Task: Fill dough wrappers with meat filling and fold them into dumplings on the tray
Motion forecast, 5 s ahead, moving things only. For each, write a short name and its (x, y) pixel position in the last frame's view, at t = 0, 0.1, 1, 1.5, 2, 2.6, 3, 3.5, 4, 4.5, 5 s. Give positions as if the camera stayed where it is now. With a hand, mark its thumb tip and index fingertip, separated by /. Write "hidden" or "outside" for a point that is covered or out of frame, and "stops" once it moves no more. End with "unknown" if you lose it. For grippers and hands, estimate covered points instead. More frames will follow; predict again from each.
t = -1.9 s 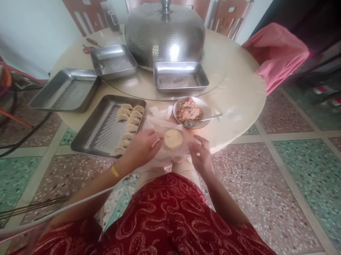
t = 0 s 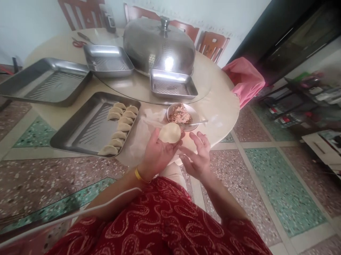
round dough wrapper: (170, 133) (174, 136) (173, 147) (175, 153) (177, 155) (174, 148) (174, 146) stops
long metal spoon: (194, 124) (194, 124) (194, 124) (194, 124) (194, 124) (194, 124) (194, 124) (194, 124) (192, 124) (201, 118) (200, 120)
left hand: (160, 127)/(179, 126) (165, 129)/(184, 129) (167, 136)/(180, 132) (171, 138)/(186, 138) (173, 140)/(187, 140) (163, 132)/(182, 133) (163, 130)/(182, 132) (167, 131)/(178, 129) stops
right hand: (179, 154)/(175, 149) (180, 152)/(178, 146) (177, 159)/(174, 154) (180, 150)/(176, 142) (179, 144)/(177, 146) (173, 168)/(169, 159) (176, 170)/(171, 161) (204, 125)/(202, 125) (202, 119)/(200, 125) (207, 121)/(203, 121) (204, 123)/(200, 122)

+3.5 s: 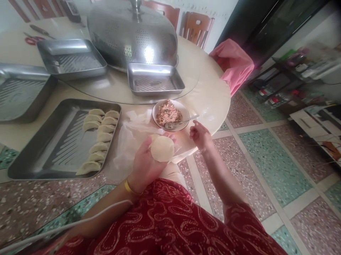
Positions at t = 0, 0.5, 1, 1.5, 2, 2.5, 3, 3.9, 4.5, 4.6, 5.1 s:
long metal spoon: (182, 123) (182, 122) (189, 114) (189, 116) (187, 120) (187, 118) (184, 126) (189, 123) (180, 123) (182, 121) (187, 119)
right hand: (194, 122)/(193, 122) (192, 116)/(191, 122) (196, 119)/(192, 118) (194, 121)/(190, 120) (192, 127)/(187, 126) (194, 122)/(189, 123) (192, 129)/(186, 132) (199, 125)/(194, 126) (187, 123)/(183, 125) (187, 119)/(184, 123) (189, 120)/(186, 123)

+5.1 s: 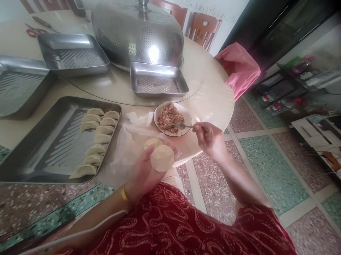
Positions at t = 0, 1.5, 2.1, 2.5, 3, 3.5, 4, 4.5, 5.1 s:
long metal spoon: (191, 127) (190, 129) (184, 157) (189, 155) (185, 163) (191, 163) (185, 159) (188, 166) (188, 163)
right hand: (192, 126)/(188, 129) (209, 123)/(202, 128) (204, 164)/(198, 162) (216, 167)/(211, 164) (208, 172)/(197, 173) (225, 176)/(216, 175) (211, 164)/(204, 162) (211, 174)/(209, 173) (210, 176)/(200, 173)

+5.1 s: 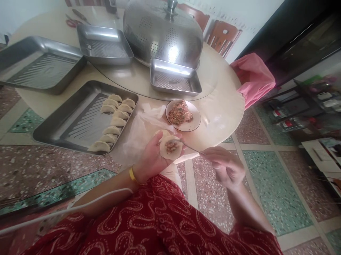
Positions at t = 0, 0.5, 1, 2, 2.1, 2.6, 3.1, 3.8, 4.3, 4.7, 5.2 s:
round dough wrapper: (171, 147) (169, 145) (166, 143) (170, 145) (171, 145) (168, 144) (168, 142) (166, 140) (166, 141) (168, 143) (169, 145)
long metal spoon: (196, 151) (209, 149) (203, 139) (200, 145) (196, 146) (202, 149) (184, 160) (192, 152) (187, 150) (195, 153) (192, 157)
left hand: (164, 133)/(180, 135) (163, 131)/(174, 130) (158, 130)/(171, 125) (163, 131)/(176, 129) (164, 132)/(178, 130) (161, 130)/(177, 130) (159, 128)/(176, 126) (157, 129)/(171, 124) (156, 129)/(171, 125) (159, 130)/(176, 127) (162, 131)/(177, 130)
right hand: (215, 165)/(207, 159) (220, 159)/(221, 153) (223, 135)/(218, 139) (221, 137)/(213, 144) (215, 137)/(210, 145) (225, 149)/(217, 149) (200, 177)/(196, 174) (200, 168)/(199, 160) (200, 170)/(197, 166) (208, 172)/(207, 166) (210, 173)/(209, 169)

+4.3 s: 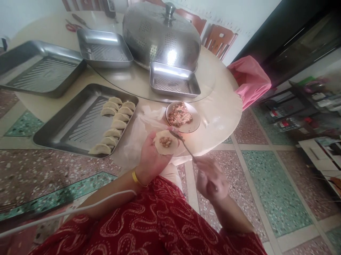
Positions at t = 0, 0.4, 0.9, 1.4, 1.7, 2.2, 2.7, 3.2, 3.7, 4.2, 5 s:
round dough wrapper: (166, 142) (169, 144) (170, 146) (170, 146) (171, 147) (177, 148) (178, 149) (187, 155) (182, 154) (177, 147) (177, 140)
long metal spoon: (189, 151) (197, 153) (194, 158) (200, 127) (197, 129) (198, 126) stops
left hand: (156, 131)/(171, 127) (160, 132)/(176, 129) (163, 133)/(177, 132) (165, 133)/(175, 130) (167, 134)/(177, 132) (176, 136)/(186, 135) (177, 136)/(186, 136) (178, 135)/(199, 142) (174, 134)/(194, 142) (166, 127)/(190, 133) (162, 121)/(183, 122)
right hand: (201, 171)/(198, 166) (209, 173)/(208, 166) (211, 173)/(210, 169) (211, 128)/(207, 129) (205, 127)/(200, 129) (230, 130)/(224, 126) (227, 124)/(219, 122) (210, 153)/(192, 142) (203, 154)/(185, 144) (201, 161)/(187, 145) (180, 185)/(174, 170)

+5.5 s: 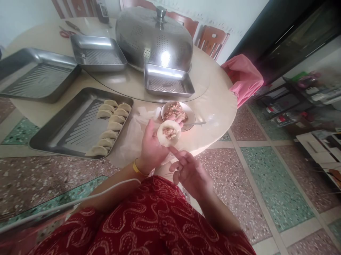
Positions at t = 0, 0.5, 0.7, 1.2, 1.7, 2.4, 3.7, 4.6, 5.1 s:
round dough wrapper: (169, 133) (174, 136) (174, 136) (175, 137) (174, 136) (173, 137) (179, 145) (180, 151) (179, 153)
left hand: (153, 119)/(173, 115) (158, 122)/(178, 120) (160, 122)/(179, 121) (162, 123)/(179, 122) (161, 124)/(180, 122) (157, 121)/(180, 121) (174, 128)/(191, 129) (182, 138)/(194, 135) (184, 155)/(191, 146)
right hand: (195, 163)/(178, 156) (193, 160)/(190, 147) (220, 129)/(218, 120) (222, 127)/(218, 117) (170, 157)/(165, 140) (173, 168)/(166, 152) (186, 154)/(184, 155) (181, 158)/(180, 160) (182, 160)/(180, 162)

